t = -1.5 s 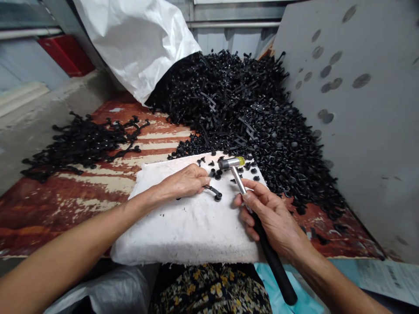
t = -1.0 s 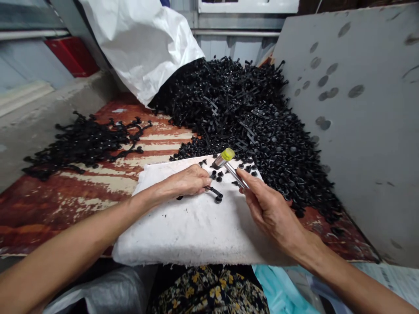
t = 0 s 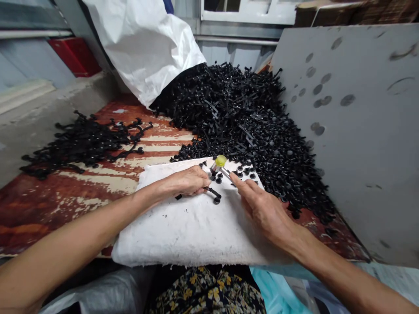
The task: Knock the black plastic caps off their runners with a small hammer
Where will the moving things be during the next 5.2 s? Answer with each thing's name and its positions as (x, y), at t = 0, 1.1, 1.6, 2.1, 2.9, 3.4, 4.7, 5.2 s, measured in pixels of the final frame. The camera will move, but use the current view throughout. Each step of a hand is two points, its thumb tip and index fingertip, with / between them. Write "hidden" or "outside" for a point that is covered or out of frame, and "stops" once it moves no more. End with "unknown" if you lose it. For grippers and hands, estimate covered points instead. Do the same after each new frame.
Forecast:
small hammer with yellow tip: (237, 183) (255, 207) (265, 211) (258, 217) (247, 229) (250, 223) (250, 221) (251, 220)
black plastic runner: hidden hidden (214, 134) (223, 222) (203, 204) (192, 172) (190, 167) (173, 171)
left hand: (208, 185)/(201, 191) (193, 141)/(203, 142) (214, 137)/(214, 144) (239, 202)/(229, 211) (214, 185)/(203, 199) (199, 159)/(195, 169) (204, 156)/(192, 162) (191, 157)/(183, 166)
right hand: (251, 195)/(231, 173) (256, 204)/(248, 192) (258, 204)/(251, 197) unknown

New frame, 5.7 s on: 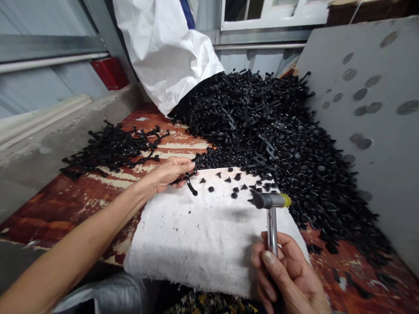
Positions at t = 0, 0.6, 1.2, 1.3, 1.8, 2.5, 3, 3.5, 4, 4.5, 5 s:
small hammer with yellow tip: (273, 251) (274, 251) (275, 252) (276, 252) (277, 259) (279, 255) stops
black plastic runner: (187, 177) (206, 175) (212, 190) (209, 188) (209, 190) (211, 181) (209, 185) (202, 187) (208, 209) stops
left hand: (204, 166)/(198, 175) (222, 166)/(213, 172) (229, 178)/(219, 186) (227, 180)/(218, 187) (224, 180)/(218, 190) (225, 173)/(219, 179) (226, 178)/(216, 183) (220, 178)/(209, 184) (222, 194)/(211, 203) (218, 193)/(212, 202) (216, 193)/(212, 203)
right hand: (263, 245)/(260, 246) (265, 245)/(261, 245) (268, 245)/(262, 246) (267, 246)/(262, 245) (268, 253)/(264, 247) (270, 249)/(264, 245) (269, 248)/(264, 244) (269, 249)/(266, 247) stops

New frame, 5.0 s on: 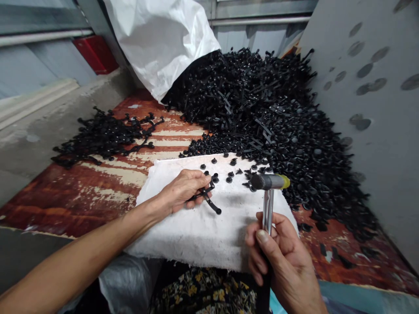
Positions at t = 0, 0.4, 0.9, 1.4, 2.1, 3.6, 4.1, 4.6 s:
small hammer with yellow tip: (267, 231) (266, 230) (252, 192) (241, 185) (246, 184) (250, 187) (253, 187) (247, 185)
black plastic runner: (204, 193) (203, 192) (206, 194) (206, 194) (207, 194) (197, 186) stops
left hand: (210, 177)/(206, 187) (211, 179)/(205, 189) (214, 181)/(207, 189) (215, 180)/(207, 191) (216, 181)/(207, 190) (209, 179)/(201, 186) (207, 179)/(197, 182) (209, 179)/(196, 182)
right hand: (259, 228)/(258, 225) (263, 226)/(255, 224) (260, 204)/(241, 176) (254, 200)/(233, 175) (258, 202)/(236, 171) (256, 204)/(237, 174) (260, 202)/(240, 170) (259, 204)/(236, 173)

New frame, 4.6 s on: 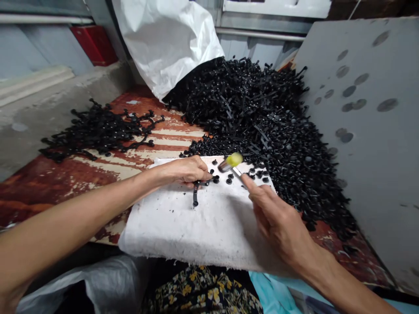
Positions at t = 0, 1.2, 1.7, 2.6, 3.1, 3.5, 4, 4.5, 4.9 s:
small hammer with yellow tip: (249, 186) (250, 198) (245, 202) (245, 202) (238, 204) (237, 193) (224, 189) (226, 203) (245, 210)
black plastic runner: (197, 183) (193, 183) (197, 191) (197, 182) (202, 189) (211, 182) (201, 183) (193, 195) (190, 179)
left hand: (210, 179)/(199, 181) (210, 179)/(199, 183) (203, 183)/(198, 189) (197, 179)/(184, 174) (202, 184)/(195, 182) (196, 188)/(194, 184) (199, 190)/(197, 190) (203, 189)/(197, 188) (200, 175)/(193, 176)
right hand: (259, 203)/(240, 173) (252, 201)/(238, 178) (243, 205)/(230, 185) (244, 204)/(230, 184) (237, 205)/(224, 185) (226, 192)/(223, 190) (207, 186)/(212, 193) (211, 197)/(212, 203) (231, 201)/(229, 203)

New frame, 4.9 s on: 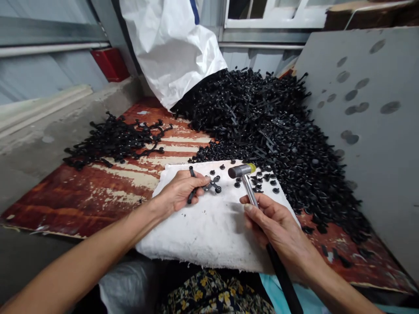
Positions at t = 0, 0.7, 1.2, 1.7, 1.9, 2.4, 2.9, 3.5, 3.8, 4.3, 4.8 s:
small hammer with yellow tip: (256, 212) (261, 213) (261, 213) (260, 212) (258, 209) (252, 188) (245, 187) (258, 207) stops
right hand: (242, 203)/(239, 206) (250, 206)/(245, 209) (250, 206)/(245, 208) (250, 205)/(243, 207) (251, 205)/(243, 201) (255, 198)/(240, 169) (254, 200)/(235, 172) (258, 202)/(249, 184) stops

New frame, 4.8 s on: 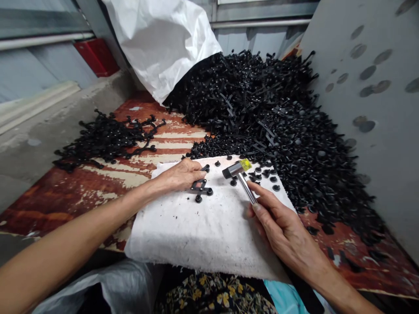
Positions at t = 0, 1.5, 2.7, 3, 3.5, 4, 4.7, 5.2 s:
small hammer with yellow tip: (255, 206) (256, 204) (232, 178) (232, 176) (237, 181) (241, 193) (260, 203) (260, 203)
black plastic runner: (198, 185) (197, 184) (196, 183) (196, 184) (196, 190) (206, 188) (207, 171) (208, 171)
left hand: (204, 175)/(197, 183) (205, 175)/(196, 182) (202, 175)/(195, 180) (203, 175)/(193, 180) (208, 183)/(197, 191) (204, 178)/(194, 192) (214, 163)/(208, 172) (214, 162)/(207, 172)
right hand: (254, 204)/(245, 183) (255, 203)/(245, 183) (240, 188)/(219, 161) (238, 186)/(218, 158) (224, 177)/(220, 158) (227, 179)/(228, 169) (254, 195)/(254, 185) (255, 196)/(252, 186)

